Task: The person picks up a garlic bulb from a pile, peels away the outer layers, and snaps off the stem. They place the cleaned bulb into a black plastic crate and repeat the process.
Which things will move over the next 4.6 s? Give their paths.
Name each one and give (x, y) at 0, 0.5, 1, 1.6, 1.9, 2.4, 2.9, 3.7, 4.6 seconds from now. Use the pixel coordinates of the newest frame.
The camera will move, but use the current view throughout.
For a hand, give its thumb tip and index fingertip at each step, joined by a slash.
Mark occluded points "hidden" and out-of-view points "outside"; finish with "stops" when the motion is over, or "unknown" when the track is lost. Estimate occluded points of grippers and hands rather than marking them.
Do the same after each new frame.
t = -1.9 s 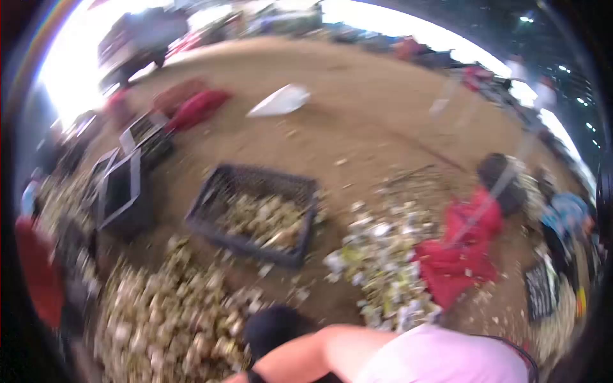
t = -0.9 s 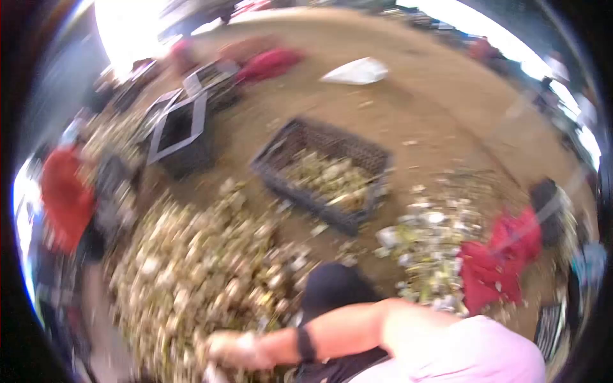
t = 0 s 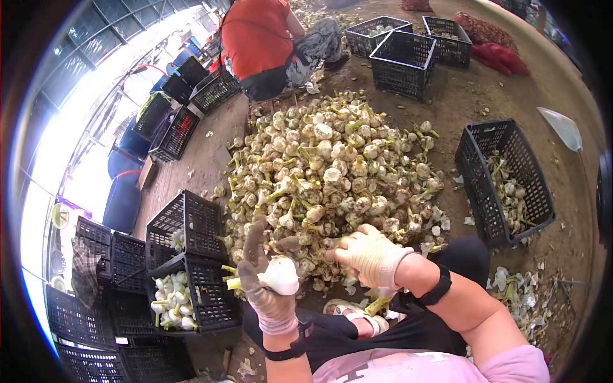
garlic bulb with green stem: (279, 276) (330, 290) (321, 302) (319, 280) (308, 264) (306, 262) (317, 267) (320, 281) (302, 256)
left hand: (240, 264)/(257, 228) (340, 275)/(341, 237) (328, 292)/(334, 251) (309, 257)/(315, 250) (283, 253)/(303, 246) (287, 245)/(303, 242) (304, 248)/(313, 249) (316, 272)/(325, 257) (279, 265)/(291, 246)
right hand: (352, 264)/(331, 251) (340, 289)/(343, 276) (346, 302)/(339, 300) (338, 290)/(331, 292) (338, 253)/(340, 260) (330, 267)/(337, 264) (342, 277)/(331, 269) (332, 278)/(344, 277) (328, 228)/(322, 217)

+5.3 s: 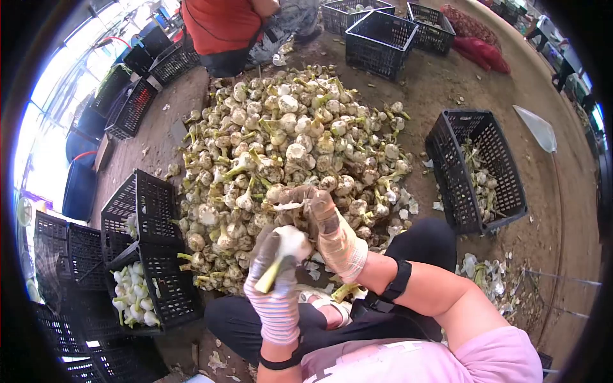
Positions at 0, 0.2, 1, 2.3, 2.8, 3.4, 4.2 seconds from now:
garlic bulb with green stem: (290, 245) (309, 241) hidden hidden hidden hidden hidden
garlic bulb with green stem: hidden hidden (243, 194) (269, 274) (284, 264) (273, 265) (261, 251)
left hand: (294, 259)/(280, 234) (316, 262)/(322, 247) (252, 201)/(239, 194) (292, 280)/(260, 243) (309, 272)/(258, 233) (303, 274)/(248, 234) (234, 250)/(255, 231)
right hand: (315, 199)/(287, 199) (329, 186)/(299, 200) (282, 252)/(268, 243) (291, 251)/(275, 250) (282, 241)/(271, 243) (277, 247)/(271, 249) (286, 225)/(272, 226)

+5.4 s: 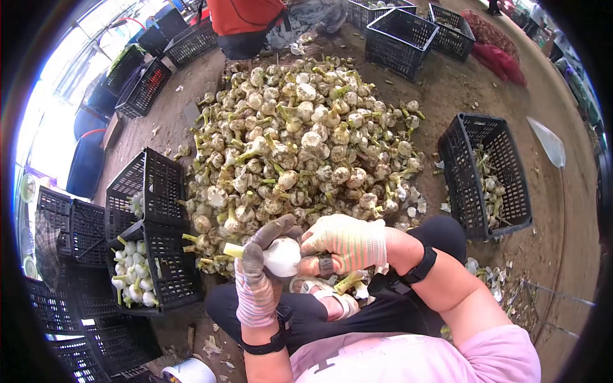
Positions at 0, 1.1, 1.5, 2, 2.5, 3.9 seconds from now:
garlic bulb with green stem: (282, 257) (283, 271) (280, 278) (252, 277) (270, 254) (124, 265)
left hand: (246, 249)/(280, 223) (276, 265)/(281, 228) (252, 270)/(270, 229) (221, 259)/(234, 218) (260, 258)/(255, 232) (139, 260)/(145, 240)
right hand: (306, 267)/(310, 261) (290, 269)/(308, 278) (294, 277)/(313, 291) (290, 265)/(285, 247) (296, 278)/(305, 258) (301, 281)/(308, 264)

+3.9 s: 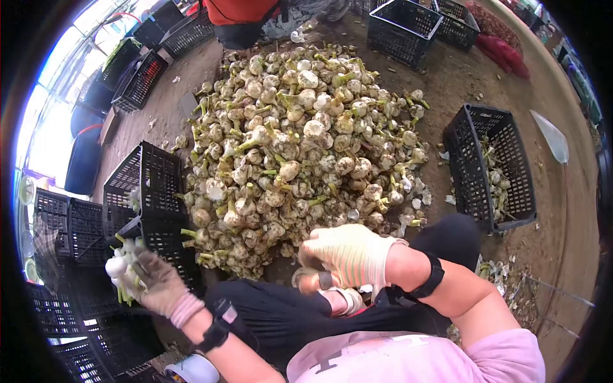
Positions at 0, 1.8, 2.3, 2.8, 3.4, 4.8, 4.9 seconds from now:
garlic bulb with green stem: (288, 171) hidden (294, 226) (265, 232) (298, 231) (281, 250) (271, 246)

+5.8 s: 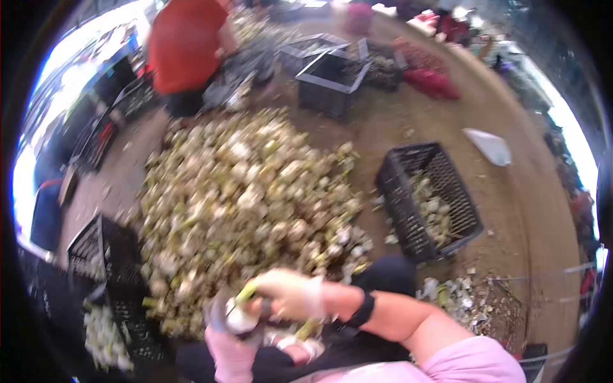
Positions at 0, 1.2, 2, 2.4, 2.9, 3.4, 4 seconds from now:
garlic bulb with green stem: (240, 314) (231, 322) hidden hidden hidden (216, 321) (211, 311)
left hand: (258, 315)/(226, 294) (212, 309)/(226, 296) unknown
right hand: (270, 306)/(246, 301) (249, 302)/(240, 298) unknown

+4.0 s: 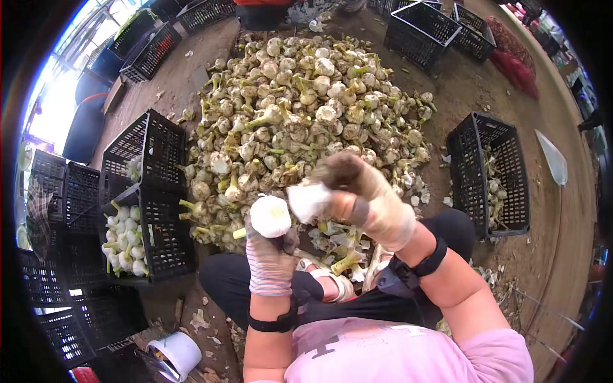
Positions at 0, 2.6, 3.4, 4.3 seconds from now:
garlic bulb with green stem: hidden (304, 216) (302, 207) (240, 226)
left hand: (246, 209)/(278, 204) (326, 232)/(301, 200) (300, 205)/(311, 198) (232, 216)/(233, 199)
right hand: (326, 204)/(323, 172) (315, 199)/(307, 196) (316, 213)/(299, 211) (409, 242)/(366, 231)

